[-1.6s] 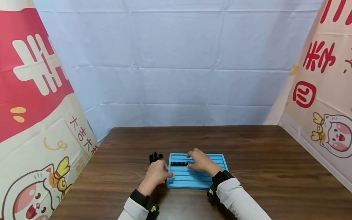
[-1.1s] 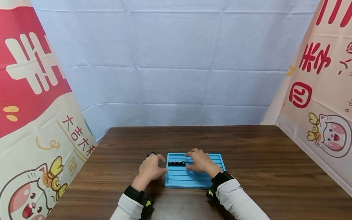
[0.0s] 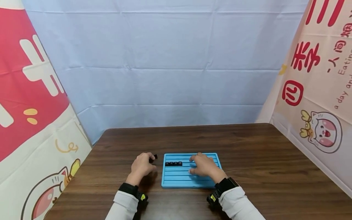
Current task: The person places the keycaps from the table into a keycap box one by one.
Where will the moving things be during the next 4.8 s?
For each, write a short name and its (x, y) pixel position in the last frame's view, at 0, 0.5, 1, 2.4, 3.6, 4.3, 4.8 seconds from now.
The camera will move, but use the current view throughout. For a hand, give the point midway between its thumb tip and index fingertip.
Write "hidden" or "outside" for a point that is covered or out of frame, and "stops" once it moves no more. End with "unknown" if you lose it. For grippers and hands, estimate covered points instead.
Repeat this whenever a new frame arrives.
left hand: (160, 163) (156, 164) (154, 163) (152, 162) stops
right hand: (193, 167) (200, 166) (209, 163) (226, 172) stops

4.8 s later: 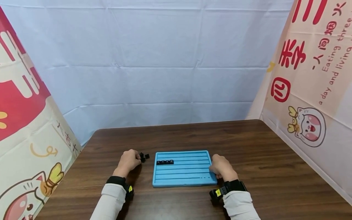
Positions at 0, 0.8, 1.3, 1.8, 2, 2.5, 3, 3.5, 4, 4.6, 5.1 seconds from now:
black keycap: (138, 157) (141, 153) (143, 154) (144, 156) (144, 157) (146, 158) (147, 157) (147, 158) (148, 157) stops
left hand: (144, 160) (150, 155) (152, 154) (151, 157) (150, 158) (152, 159) (154, 158) stops

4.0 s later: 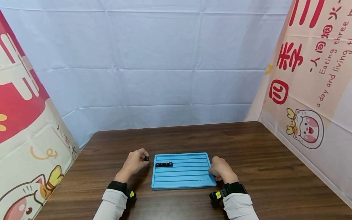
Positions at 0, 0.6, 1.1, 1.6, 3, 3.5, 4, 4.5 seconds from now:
black keycap: (147, 159) (149, 159) (149, 159) (155, 159) (174, 162) stops
left hand: (152, 159) (154, 160) (154, 160) (159, 160) (178, 163) stops

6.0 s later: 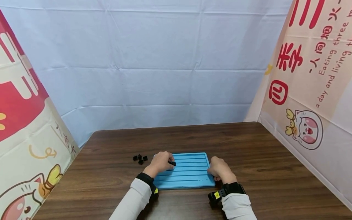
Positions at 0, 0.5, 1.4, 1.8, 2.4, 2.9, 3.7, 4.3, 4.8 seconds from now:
left hand: (178, 165) (178, 163) (175, 157) (169, 158) (159, 156) (152, 156) (143, 157) stops

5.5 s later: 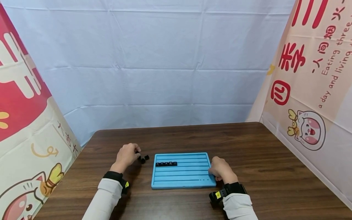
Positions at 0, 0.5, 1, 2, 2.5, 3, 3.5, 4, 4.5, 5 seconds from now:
black keycap: (137, 152) (138, 154) (140, 155) (142, 156) (144, 156) (144, 157) (145, 157) (146, 158) (151, 159) (156, 158)
left hand: (144, 153) (145, 154) (146, 156) (147, 157) (148, 157) (149, 158) (149, 159) (150, 160) (156, 160) (160, 159)

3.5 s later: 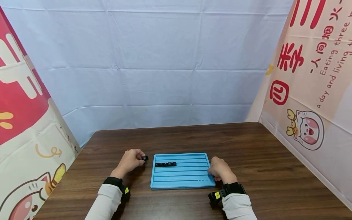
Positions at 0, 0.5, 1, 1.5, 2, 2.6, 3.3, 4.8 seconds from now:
black keycap: (144, 158) (145, 159) (150, 159) (156, 158) (160, 158) (167, 159) (175, 160) (179, 163)
left hand: (148, 159) (149, 160) (155, 160) (160, 160) (165, 159) (172, 160) (180, 160) (183, 164)

